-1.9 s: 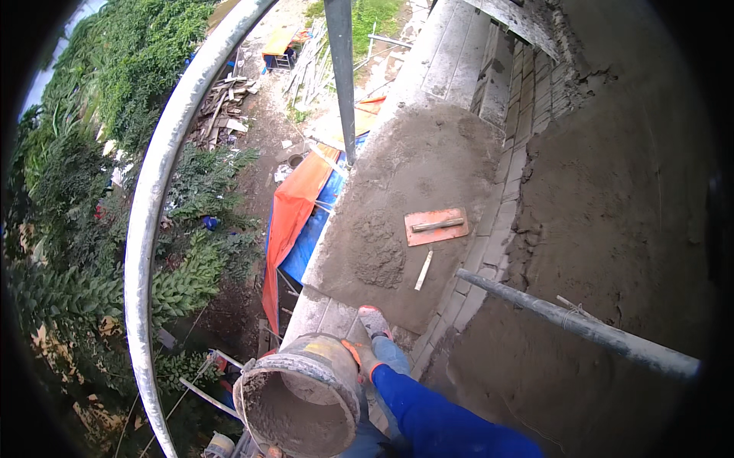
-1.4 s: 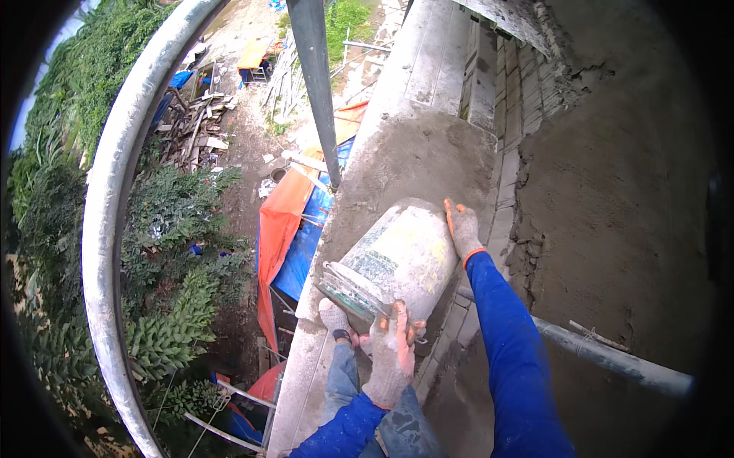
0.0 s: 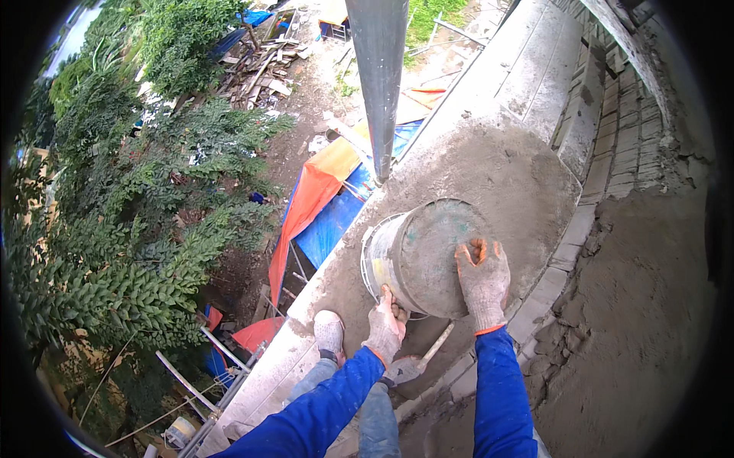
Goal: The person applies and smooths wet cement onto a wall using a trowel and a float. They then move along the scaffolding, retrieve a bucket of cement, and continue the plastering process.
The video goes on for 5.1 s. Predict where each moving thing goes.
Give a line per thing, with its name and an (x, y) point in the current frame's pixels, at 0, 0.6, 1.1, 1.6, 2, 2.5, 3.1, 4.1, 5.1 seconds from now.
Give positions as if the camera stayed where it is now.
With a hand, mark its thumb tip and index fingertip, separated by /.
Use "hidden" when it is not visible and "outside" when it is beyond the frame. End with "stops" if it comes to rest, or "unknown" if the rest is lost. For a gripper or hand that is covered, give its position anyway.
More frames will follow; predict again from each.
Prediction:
round plastic cement bucket: (427, 258) (447, 275) (455, 272) (452, 277) (444, 246) (438, 245) (445, 401) outside outside
left hand: (385, 288)/(390, 297) (395, 321)/(404, 315) (399, 324)/(408, 323) (408, 335)/(417, 342) (412, 290)/(418, 303) (409, 275)/(417, 288) outside outside outside
right hand: (459, 250)/(475, 250) (510, 203)/(528, 203) (513, 202)/(526, 195) (508, 196)/(523, 188) (485, 183)/(504, 180) (485, 178)/(504, 178) (528, 368)/(515, 363) (263, 431)/(272, 425) (238, 452)/(238, 446)

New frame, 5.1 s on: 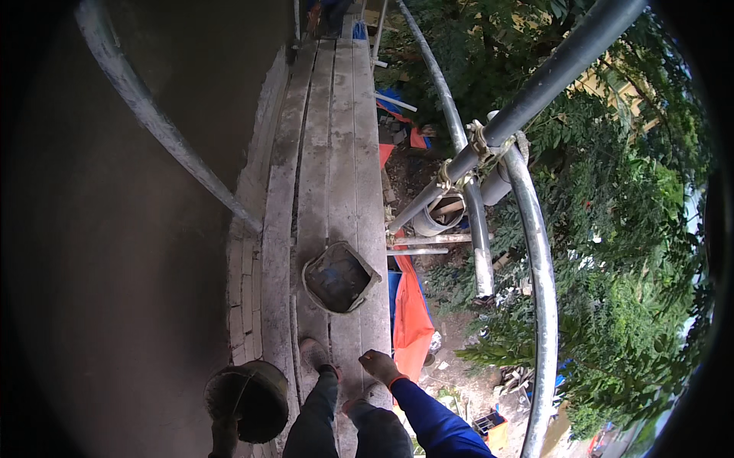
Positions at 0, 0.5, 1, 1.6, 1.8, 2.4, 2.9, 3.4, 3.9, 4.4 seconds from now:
round plastic cement bucket: (247, 401) (259, 358) (279, 286) (288, 148) (290, 123) (284, 87) (308, 80) (308, 77) (320, 71) (331, 73)
square cut-jerrycan bucket with rope handle: (339, 278) (343, 279) (348, 257) (371, 152) (367, 131) (336, 110) (345, 99) (341, 106) (352, 108) (361, 109)
hoist rope with hook: (483, 149) (483, 149) (483, 149) (483, 149) (483, 149) (483, 149) (483, 149) (541, 159) (490, 165) (481, 150)
left hand: (234, 417)/(240, 418) (235, 393)/(242, 397) (258, 301)/(266, 305) (304, 152)/(311, 160) (301, 121)/(307, 133) (291, 81)/(292, 89) (299, 65)/(296, 71) (301, 67)/(299, 71) (319, 68)/(317, 72) (328, 71)/(326, 75)
right hand: (363, 362)/(366, 359) (316, 315)/(325, 305) (325, 267)/(328, 269) (303, 180)/(309, 157) (307, 129)/(309, 107) (484, 97)/(489, 109) (546, 111)/(554, 126) (533, 126)/(538, 138) (487, 117)/(485, 122) (478, 94)/(478, 96)

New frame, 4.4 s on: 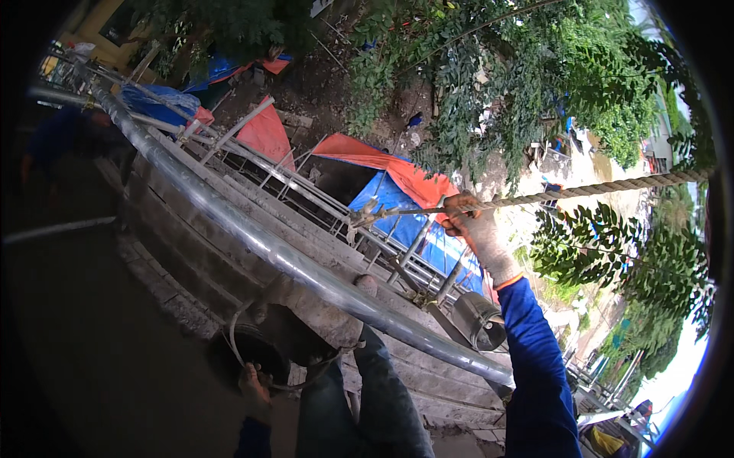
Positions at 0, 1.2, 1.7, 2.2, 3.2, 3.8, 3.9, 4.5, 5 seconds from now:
round plastic cement bucket: (247, 357) (243, 342) (248, 275) (303, 228) (316, 236) (327, 233) (325, 229) (340, 159) (337, 159)
square cut-jerrycan bucket with rope handle: (307, 321) (312, 296) (342, 239) (391, 230) (406, 236) (399, 236) (399, 231) (396, 167) (369, 158)
hoist rope with hook: (470, 207) (452, 220) (566, 305) (564, 310) (461, 266) (492, 263) (499, 260) (471, 175) (433, 175)
left hand: (247, 369)/(251, 369) (270, 339)/(273, 335) (293, 267)/(296, 263) (348, 237)/(351, 237) (383, 268)/(376, 247) (404, 263)/(388, 231) (405, 260)/(392, 229) (176, 176)/(183, 176) (183, 169)/(169, 182)
right hand: (457, 214)/(455, 207) (500, 213)/(495, 215) (651, 338)/(654, 311) (692, 334)/(691, 309) (644, 319)/(641, 285) (669, 282)/(642, 255) (678, 275)/(647, 250) (486, 173)/(478, 192) (443, 167)/(433, 181)

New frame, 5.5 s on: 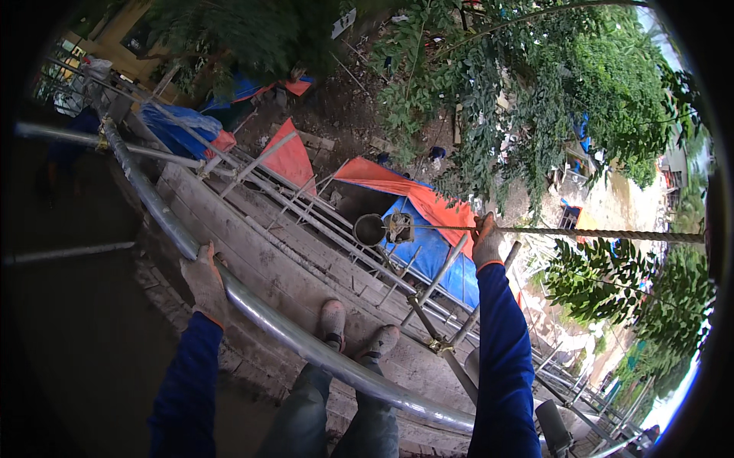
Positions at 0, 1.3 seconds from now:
round plastic cement bucket: (369, 230) (464, 337)
square cut-jerrycan bucket with rope handle: (399, 228) (482, 328)
hoist rope with hook: (487, 229) (574, 240)
left hand: (205, 244)/(195, 246) (213, 240)/(215, 254)
right hand: (490, 213)/(480, 218) (469, 345)/(459, 338)

